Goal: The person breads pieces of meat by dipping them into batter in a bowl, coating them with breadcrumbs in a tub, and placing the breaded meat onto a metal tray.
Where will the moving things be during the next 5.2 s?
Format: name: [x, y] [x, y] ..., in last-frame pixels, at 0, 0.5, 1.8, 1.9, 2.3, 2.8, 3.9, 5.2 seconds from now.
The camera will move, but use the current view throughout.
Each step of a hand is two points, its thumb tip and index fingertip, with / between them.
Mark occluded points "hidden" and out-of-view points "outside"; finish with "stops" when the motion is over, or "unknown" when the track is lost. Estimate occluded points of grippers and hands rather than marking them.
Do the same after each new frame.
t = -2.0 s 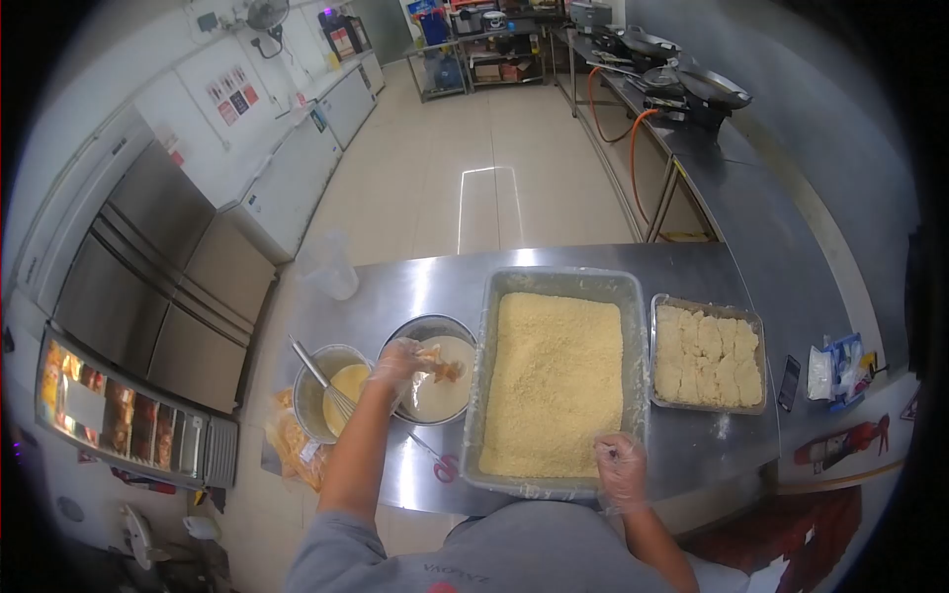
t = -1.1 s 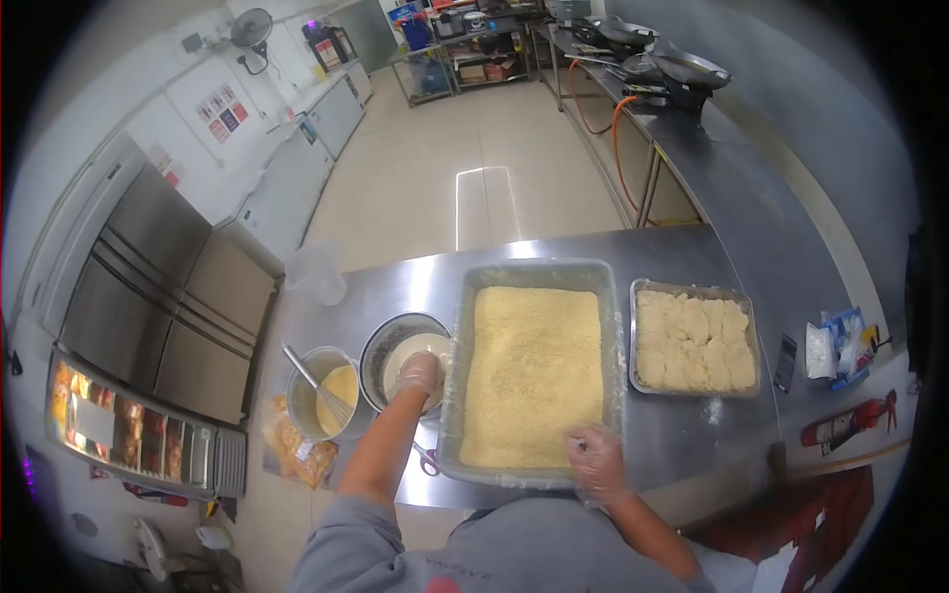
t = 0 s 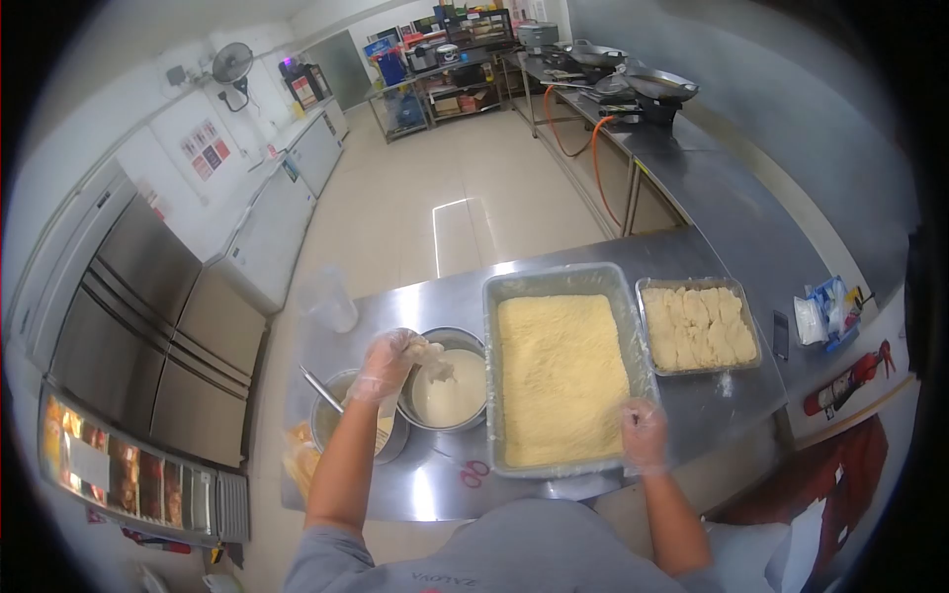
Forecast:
strip of meat: [432, 360] [422, 357] [426, 354] [425, 351] [415, 342] [434, 363] stops
left hand: [428, 350]/[424, 353] [407, 348]/[418, 343] [415, 330]/[423, 336] [410, 328]/[420, 337] [401, 317]/[406, 328] [420, 354]/[424, 352] [420, 351]/[424, 349] [410, 357]/[412, 352]
right hand: [626, 413]/[625, 411] [632, 408]/[633, 407] [634, 404]/[634, 404] [634, 404]/[634, 405] [633, 404]/[634, 405] [634, 405]/[634, 405] [629, 409]/[629, 405] [513, 396]/[517, 396]

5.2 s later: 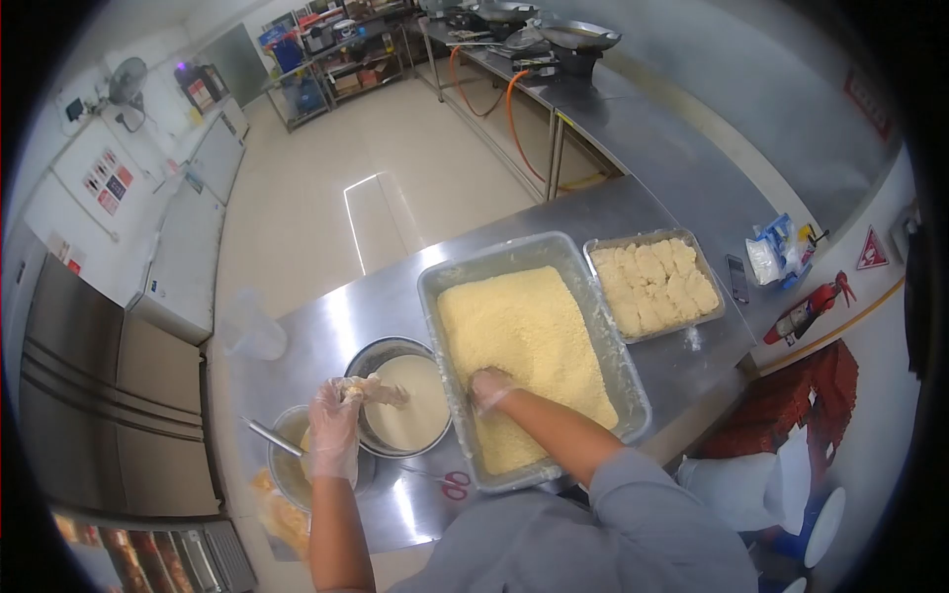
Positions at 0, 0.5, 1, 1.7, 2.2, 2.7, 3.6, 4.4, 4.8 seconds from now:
strip of meat: [378, 391] [376, 388] [374, 388] [373, 390] [375, 392] [376, 398] [375, 404] [371, 402] [390, 419]
left hand: [356, 391]/[356, 384] [353, 390]/[353, 382] [355, 392]/[354, 386] [350, 391]/[350, 384] [359, 391]/[361, 384] [360, 399]/[361, 392] [355, 402]/[357, 393] [353, 396]/[352, 391] [366, 410]/[366, 402]
right hand: [475, 395]/[479, 394] [476, 332]/[480, 328] [503, 327]/[506, 313] [490, 318]/[494, 315] [525, 285]/[532, 290] [481, 352]/[492, 322] [483, 382]/[490, 346] [569, 414]/[572, 383] [582, 415]/[588, 386]

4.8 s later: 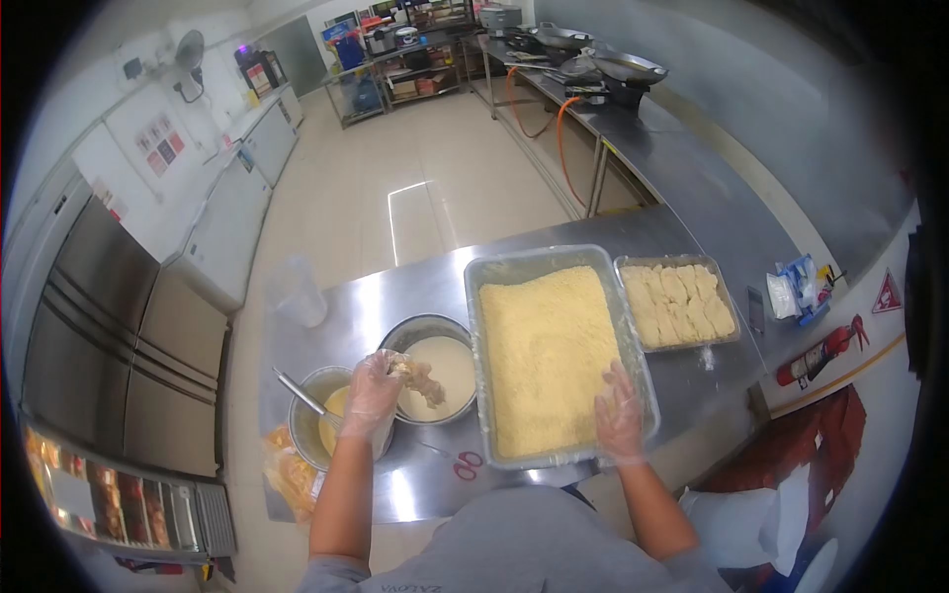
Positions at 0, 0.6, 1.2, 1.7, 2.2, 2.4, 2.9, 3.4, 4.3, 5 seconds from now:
strip of meat: [421, 382] [420, 395] [412, 380] [408, 376] [408, 376] [407, 368] [402, 362] [402, 361] [406, 357] [549, 352]
left hand: [401, 370]/[402, 364] [404, 392]/[404, 379] [397, 379]/[400, 365] [390, 364]/[396, 353] [391, 360]/[397, 351] [391, 357]/[400, 349] [380, 341]/[389, 336] [376, 338]/[392, 337] [395, 345]/[403, 331] [482, 319]/[480, 298]

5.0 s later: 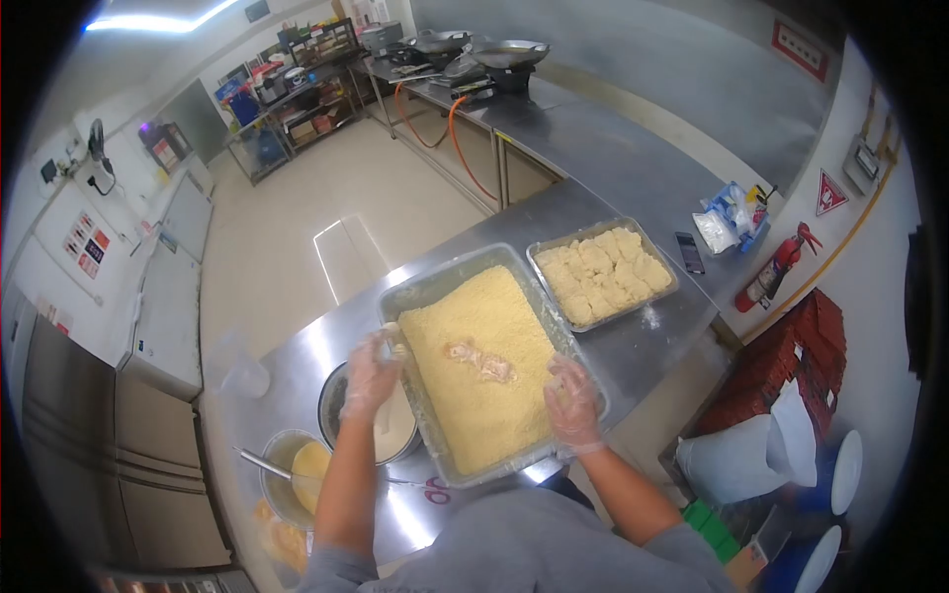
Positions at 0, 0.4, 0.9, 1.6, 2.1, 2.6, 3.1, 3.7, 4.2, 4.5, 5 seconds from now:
left hand: [396, 353]/[390, 332] [365, 421]/[356, 405] [369, 422]/[359, 408] [369, 422]/[359, 409] [370, 422]/[362, 413] [370, 423]/[362, 413] [371, 423]/[364, 416] [366, 420]/[359, 411] [372, 427]/[364, 423] stops
right hand: [544, 391]/[550, 372] [516, 377]/[536, 368] [509, 357]/[531, 365] [487, 389]/[495, 395] [482, 385]/[479, 397] [472, 381]/[469, 391] [441, 362]/[438, 331] [424, 340]/[419, 304] [430, 369]/[421, 329] [429, 380]/[413, 343] unknown

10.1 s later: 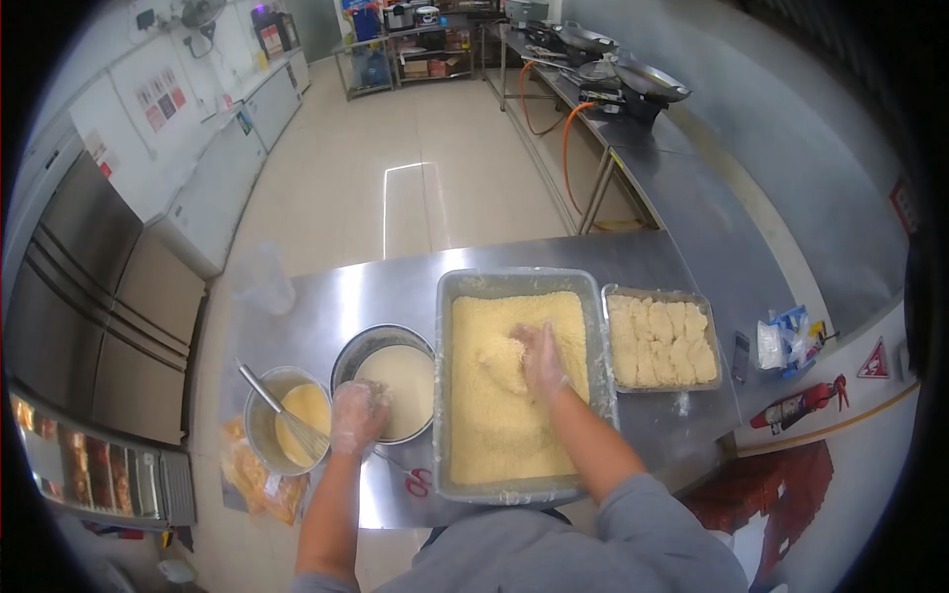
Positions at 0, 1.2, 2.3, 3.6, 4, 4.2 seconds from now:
strip of meat: [504, 363] hidden hidden [493, 364] [498, 340] [505, 337]
right hand: [544, 323]/[521, 327] [454, 327]/[475, 286] [459, 332]/[467, 303] [488, 374]/[494, 356] [502, 355]/[497, 339] [511, 350]/[509, 339]

